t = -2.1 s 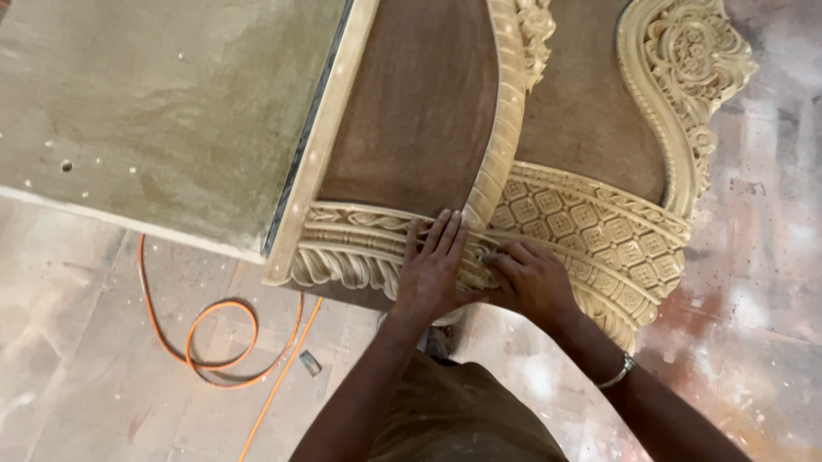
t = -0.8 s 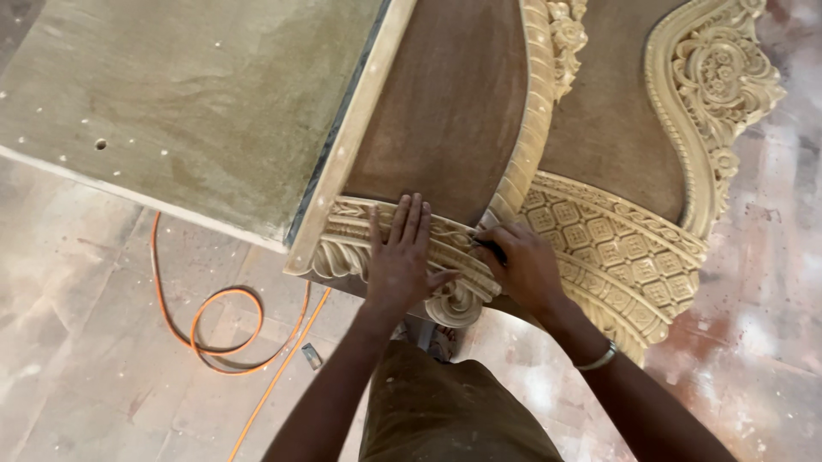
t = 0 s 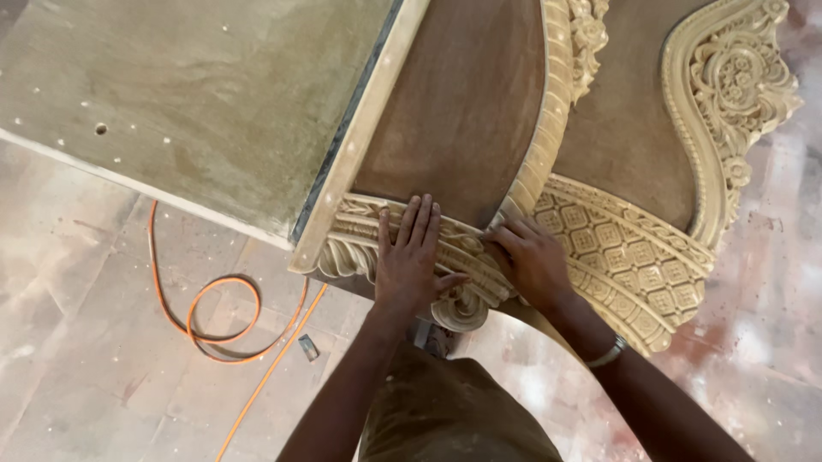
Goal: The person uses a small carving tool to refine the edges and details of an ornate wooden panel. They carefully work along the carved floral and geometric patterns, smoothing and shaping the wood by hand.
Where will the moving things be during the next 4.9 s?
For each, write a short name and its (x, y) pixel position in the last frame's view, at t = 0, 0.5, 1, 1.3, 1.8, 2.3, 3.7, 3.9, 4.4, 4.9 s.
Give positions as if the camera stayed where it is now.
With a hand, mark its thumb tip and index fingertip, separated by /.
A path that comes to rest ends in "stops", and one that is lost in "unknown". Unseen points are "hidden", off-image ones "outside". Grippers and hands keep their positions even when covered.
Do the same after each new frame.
folded dark sandpaper piece: (497, 249) (436, 214) (380, 200) (397, 200) hidden hidden hidden hidden (533, 244) (515, 245)
left hand: (470, 281)/(431, 205) (460, 278)/(420, 201) (396, 268)/(338, 196) (365, 257)/(317, 199) (364, 260)/(315, 201) (364, 265)/(313, 203) (520, 266)/(460, 205) (515, 271)/(463, 206) stops
right hand: (488, 247)/(489, 238) (440, 233)/(434, 214) (387, 217)/(378, 201) (402, 205)/(401, 188) (384, 219)/(384, 204) (376, 222)/(376, 214) (563, 139)/(548, 136) (523, 239)/(505, 244) (524, 247)/(522, 230) (508, 241)/(509, 236)

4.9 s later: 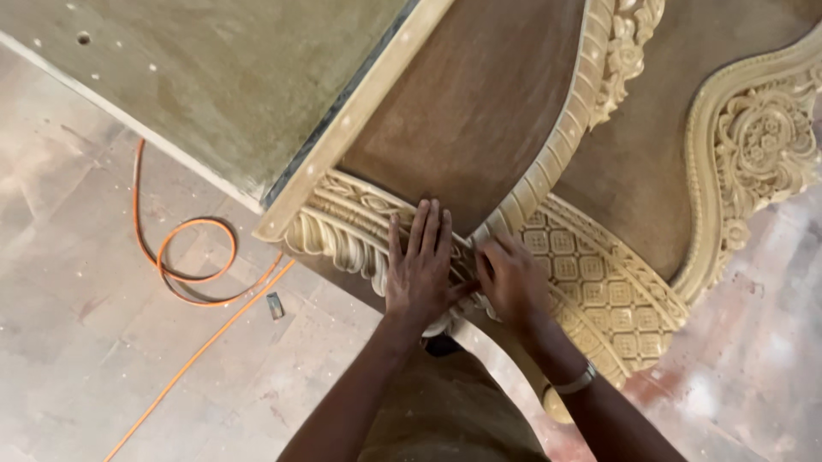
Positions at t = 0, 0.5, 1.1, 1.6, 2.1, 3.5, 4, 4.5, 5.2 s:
folded dark sandpaper piece: (484, 261) (479, 247) (479, 235) (513, 272) (541, 267) hidden hidden (615, 111) (630, 20)
left hand: (478, 288)/(443, 211) (477, 293)/(439, 216) (476, 298)/(439, 217) (478, 292)/(442, 214) (495, 301)/(449, 217) (512, 293)/(483, 244) (522, 248)/(495, 207) (574, 204)/(544, 165) (669, 68)/(623, 38)
right hand: (479, 255)/(480, 249) (469, 245)/(474, 237) (465, 231)/(476, 228) (494, 266)/(498, 260) (524, 252)/(529, 250) (516, 235)/(509, 203) (526, 243)/(515, 201) (585, 190)/(563, 136) (643, 17)/(626, 9)

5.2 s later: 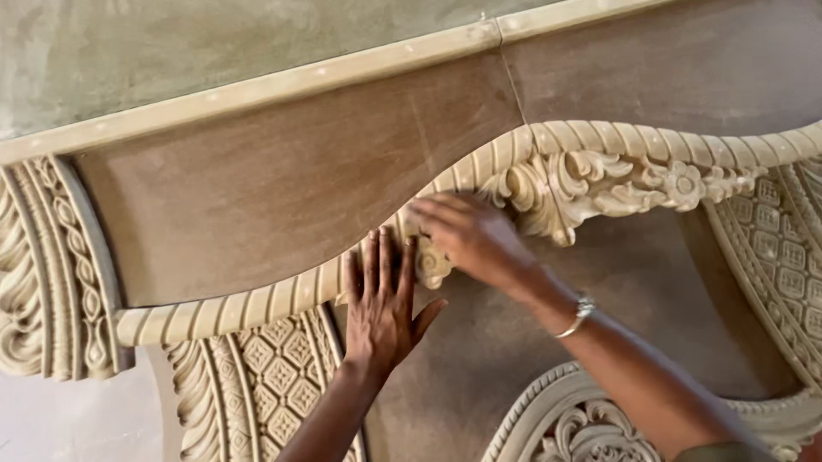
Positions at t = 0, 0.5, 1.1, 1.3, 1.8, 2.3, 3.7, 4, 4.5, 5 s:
folded dark sandpaper piece: (414, 218) (526, 195) (533, 199) (517, 200) (527, 202) (539, 205) (536, 162) (546, 176) (559, 199) (577, 174)
left hand: (444, 295)/(402, 231) (480, 252)/(446, 206) (483, 253)/(447, 206) (487, 250)/(446, 203) (504, 233)/(482, 167) (506, 239)/(482, 167) stops
right hand: (431, 225)/(413, 205) (513, 222)/(503, 205) (527, 222)/(513, 207) (508, 219)/(500, 209) (520, 222)/(513, 206) (527, 218)/(521, 203) (529, 180)/(517, 173) (539, 199)/(529, 191) (554, 219)/(548, 204) (570, 200)/(556, 187)

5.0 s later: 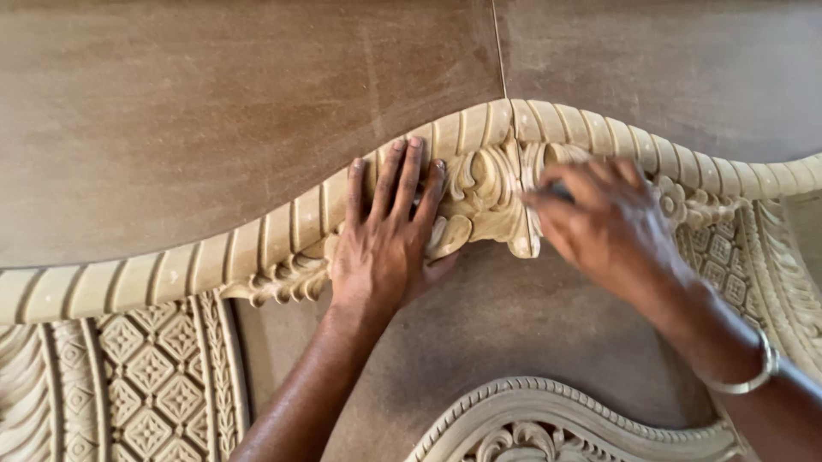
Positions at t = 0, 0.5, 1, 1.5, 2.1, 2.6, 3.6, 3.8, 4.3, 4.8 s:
folded dark sandpaper piece: (555, 191) (525, 184) (538, 178) (533, 138) (532, 148) (531, 155) (515, 191) (511, 199) (534, 268) (572, 272)
right hand: (540, 222)/(526, 203) (532, 206)/(513, 191) (529, 195)/(521, 179) (542, 148)/(530, 131) (559, 75)/(544, 80) (515, 162)/(521, 158) (512, 190)/(519, 191) (492, 210)/(495, 209) (517, 263)/(526, 259) (564, 267)/(567, 246)

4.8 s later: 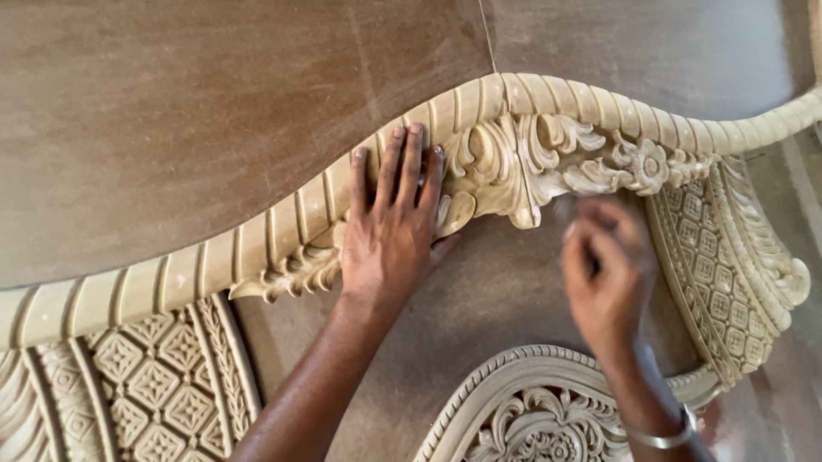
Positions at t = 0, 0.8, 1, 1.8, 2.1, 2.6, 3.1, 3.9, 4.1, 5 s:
folded dark sandpaper piece: (578, 237) (525, 196) (577, 220) (525, 209) (519, 195) (573, 236) (537, 231) (479, 222) (484, 216) (418, 257)
left hand: (455, 237)/(433, 148) (456, 240)/(441, 146) (454, 243)/(440, 148) (467, 214)/(461, 163) (463, 235)/(465, 168) (453, 231)/(452, 158) (450, 340)/(472, 296) (397, 309)/(399, 268) (390, 278)/(361, 192) (393, 260)/(350, 175)
right hand: (570, 233)/(572, 213) (550, 234)/(552, 216) (578, 230)/(579, 213) (554, 238)/(548, 214) (545, 228)/(542, 206) (572, 232)/(569, 205) (503, 244)/(484, 214) (482, 246)/(465, 217) (480, 236)/(464, 208) (425, 278)/(399, 255)

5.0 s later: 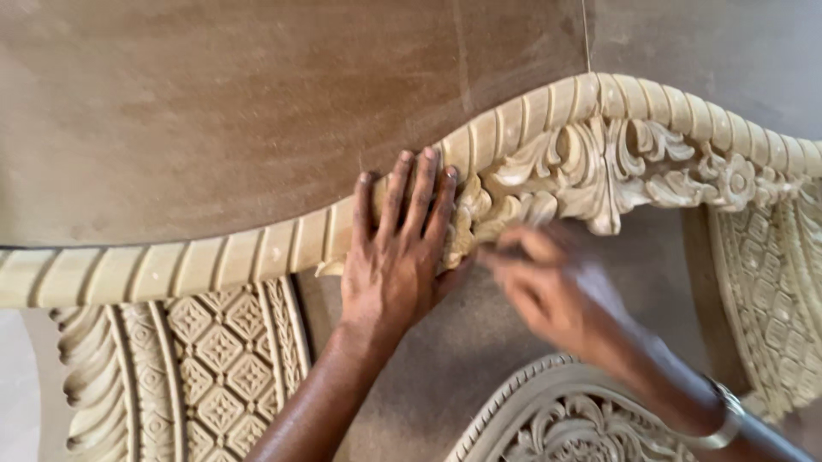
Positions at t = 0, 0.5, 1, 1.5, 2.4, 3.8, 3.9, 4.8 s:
folded dark sandpaper piece: (498, 253) (516, 243) (493, 194) (479, 199) (422, 244) (389, 249) (485, 201) (540, 222)
left hand: (475, 254)/(447, 165) (460, 272)/(451, 168) (431, 274)/(389, 189) (422, 291)/(346, 201) (367, 280)/(313, 218) (359, 275)/(307, 221) stops
right hand: (503, 274)/(480, 248) (511, 264)/(498, 237) (496, 216)/(478, 190) (478, 214)/(457, 200) (420, 247)/(402, 234) (399, 317)/(392, 227) (439, 283)/(445, 179) (546, 262)/(543, 217)

